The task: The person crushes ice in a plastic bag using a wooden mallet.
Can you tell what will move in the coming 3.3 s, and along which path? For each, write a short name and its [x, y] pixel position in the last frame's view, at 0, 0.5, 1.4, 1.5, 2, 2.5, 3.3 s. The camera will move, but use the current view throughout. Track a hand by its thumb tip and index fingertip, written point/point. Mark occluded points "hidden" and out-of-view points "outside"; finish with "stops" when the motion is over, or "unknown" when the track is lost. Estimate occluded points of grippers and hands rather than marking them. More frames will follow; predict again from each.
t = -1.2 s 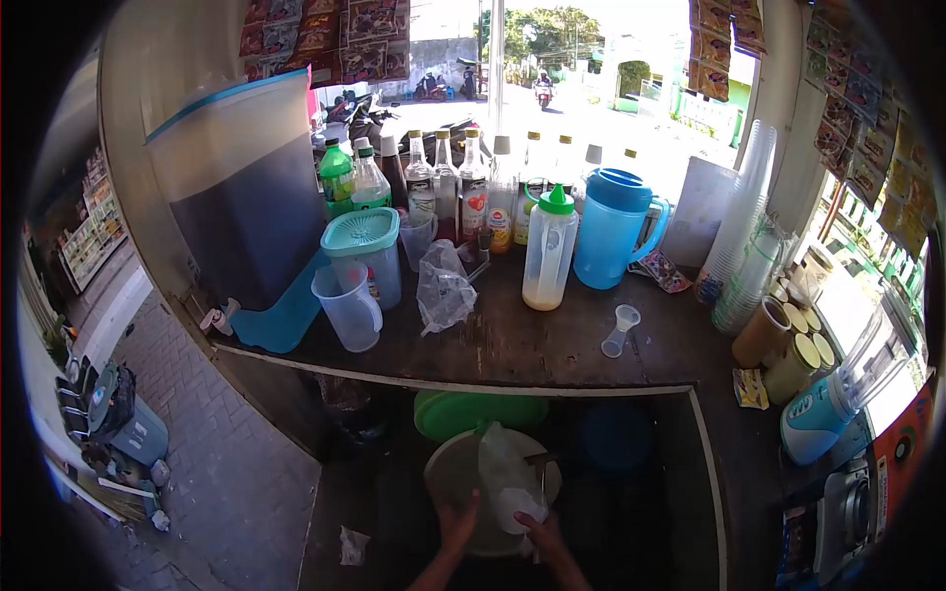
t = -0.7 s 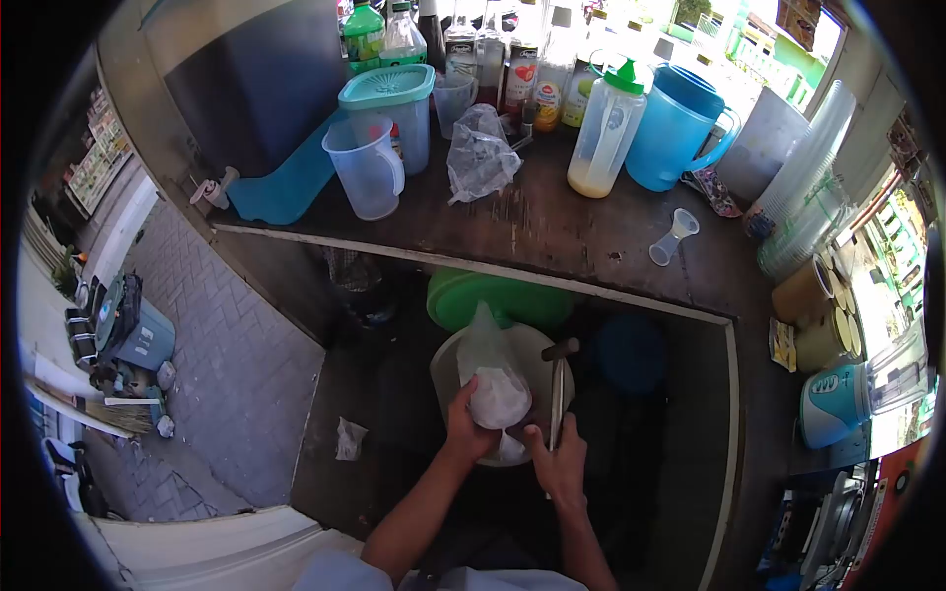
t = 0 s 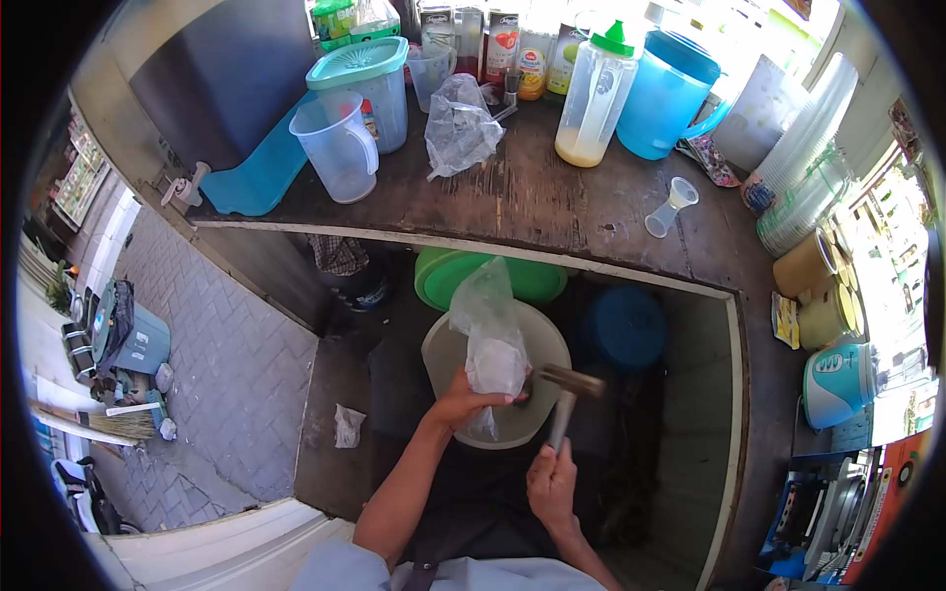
clear plastic bag of ice: [492, 343] [505, 341] [480, 351] [477, 352] [468, 350] [483, 364] [497, 413]
small mallet: [563, 415] [529, 406] [541, 401] [548, 415] [509, 423] [507, 402] [523, 396]
left hand: [509, 398]/[507, 358] [510, 399]/[507, 365] [431, 328]/[476, 321] [429, 326]/[476, 320] [426, 333]/[467, 325] [470, 346]/[491, 345] [496, 412]/[507, 416]
right hand: [544, 445]/[541, 461] [528, 437]/[535, 446] [536, 440]/[542, 450] [533, 441]/[538, 451] [503, 446]/[515, 447] [503, 433]/[515, 438] [502, 422]/[516, 417]

